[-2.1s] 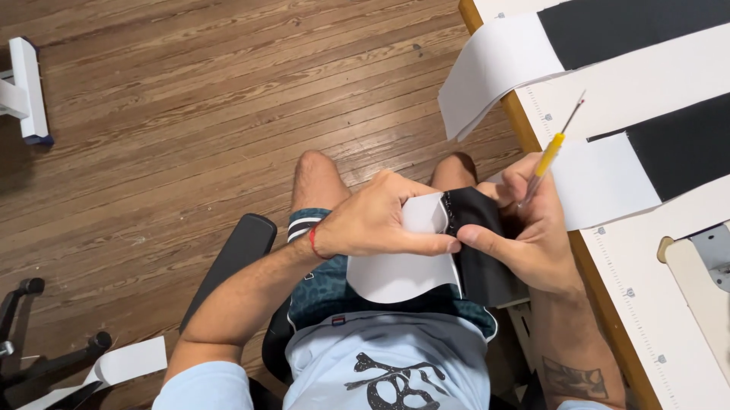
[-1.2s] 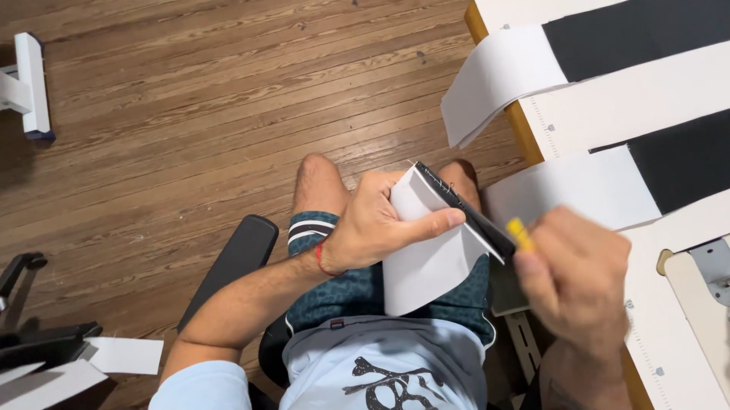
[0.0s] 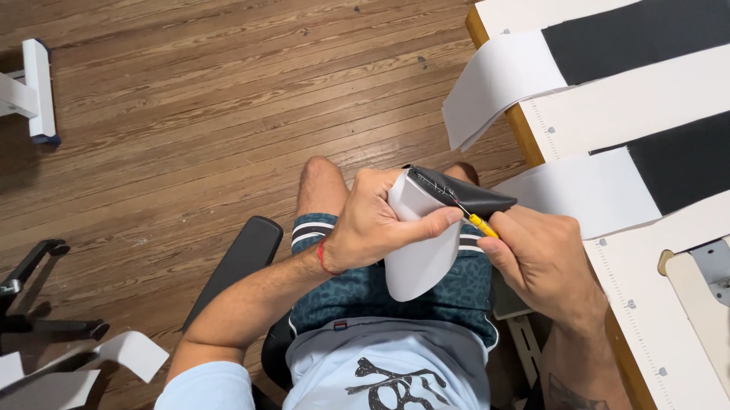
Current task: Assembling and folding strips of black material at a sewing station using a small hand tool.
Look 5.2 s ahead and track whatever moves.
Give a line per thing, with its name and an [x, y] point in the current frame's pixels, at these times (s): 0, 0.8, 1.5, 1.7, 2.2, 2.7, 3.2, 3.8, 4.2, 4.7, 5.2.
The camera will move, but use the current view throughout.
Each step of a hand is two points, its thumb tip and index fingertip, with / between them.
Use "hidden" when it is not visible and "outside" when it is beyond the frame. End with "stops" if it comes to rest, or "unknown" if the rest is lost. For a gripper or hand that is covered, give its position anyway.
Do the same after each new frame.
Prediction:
yellow-handled seam ripper: [482, 225] [505, 227] [477, 219] [477, 218] [534, 213] [610, 154] [553, 170] [558, 166] [569, 162] [544, 162] [570, 207]
black and white stitched fabric strip: [438, 221] [426, 204] [434, 209] [435, 208] [433, 205] [474, 194] [465, 258] [437, 225] [443, 230] [452, 231] [443, 239]
left hand: [455, 214]/[438, 211] [443, 194]/[429, 191] [444, 202]/[435, 194] [443, 202]/[436, 191] [444, 197]/[433, 189] [467, 248]/[454, 229] [471, 278]/[474, 194] [466, 208]/[459, 199] [464, 220]/[471, 211] [468, 249]/[460, 232] [448, 245]/[434, 232]
right hand: [483, 239]/[505, 251] [511, 239]/[505, 266] [485, 227]/[494, 260] [489, 225]/[489, 265] [531, 225]/[515, 254] [522, 198]/[566, 185] [485, 235]/[525, 208] [468, 196]/[519, 188] [481, 208]/[534, 199] [488, 222]/[520, 204] [513, 246]/[521, 241]

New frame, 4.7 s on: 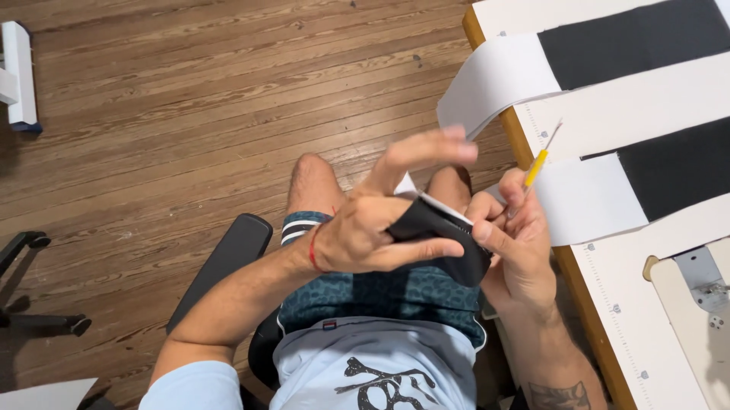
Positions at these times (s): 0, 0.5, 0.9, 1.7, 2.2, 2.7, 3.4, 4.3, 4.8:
yellow-handled seam ripper: [536, 167] [560, 213] [474, 282] [458, 266] [458, 262] [450, 255] [454, 251] [553, 186] [523, 241]
black and white stitched fabric strip: [443, 235] [433, 242] [414, 239] [403, 234] [405, 234] [396, 225] [403, 234] [422, 243] [428, 245]
left hand: [458, 253]/[451, 235] [439, 249]/[425, 235] [426, 249]/[406, 237] [424, 246]/[408, 232] [431, 242]/[418, 227] [418, 236]/[400, 228] [432, 244]/[412, 231] [456, 249]/[450, 243] [445, 245]/[447, 233]
right hand: [479, 226]/[511, 208] [504, 252]/[511, 245] [484, 290]/[504, 320] [470, 280]/[479, 303] [471, 278]/[472, 298] [469, 267]/[467, 297] [468, 266]/[465, 290] [468, 227]/[522, 231] [526, 258]/[506, 268]

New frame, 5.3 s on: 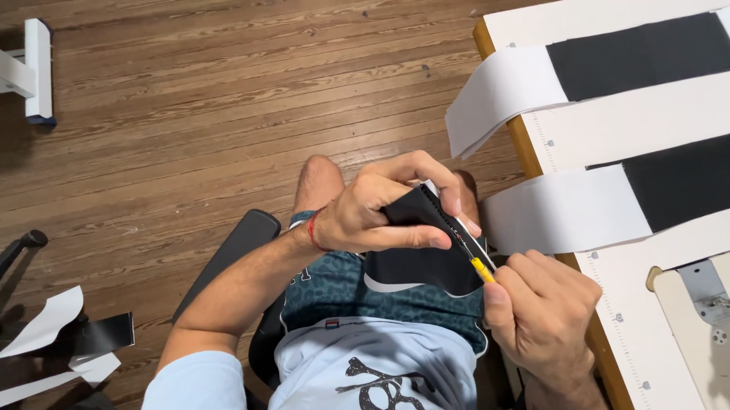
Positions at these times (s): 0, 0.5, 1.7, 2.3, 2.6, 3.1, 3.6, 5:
yellow-handled seam ripper: [482, 270] [476, 265] [470, 258] [478, 252] [473, 258] [472, 256] [552, 234] [539, 165]
black and white stitched fabric strip: [431, 244] [428, 242] [424, 251] [422, 245] [428, 248] [427, 255] [447, 265] [452, 216]
left hand: [448, 245]/[464, 226] [449, 246]/[460, 229] [451, 258]/[461, 251] [445, 247]/[451, 232] [450, 255]/[459, 243] [458, 264]/[461, 251] [466, 273]/[464, 258] [443, 181]/[454, 182]
right hand: [494, 283]/[512, 310] [482, 283]/[499, 296] [483, 275]/[485, 288] [494, 268]/[480, 283] [487, 273]/[495, 296] [485, 273]/[491, 291] [498, 262]/[513, 252] [519, 228]/[515, 203]

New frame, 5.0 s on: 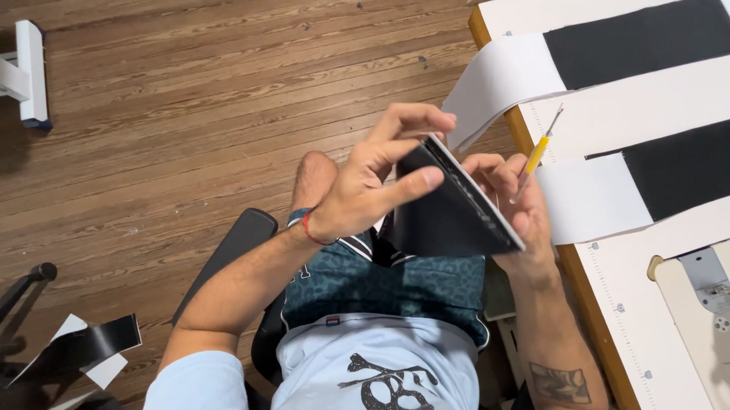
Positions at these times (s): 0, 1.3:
yellow-handled seam ripper: [535, 156] [586, 169]
black and white stitched fabric strip: [447, 211] [469, 176]
left hand: [436, 176]/[448, 176] [446, 209]/[447, 187]
right hand: [515, 221]/[511, 196] [470, 207]/[527, 188]

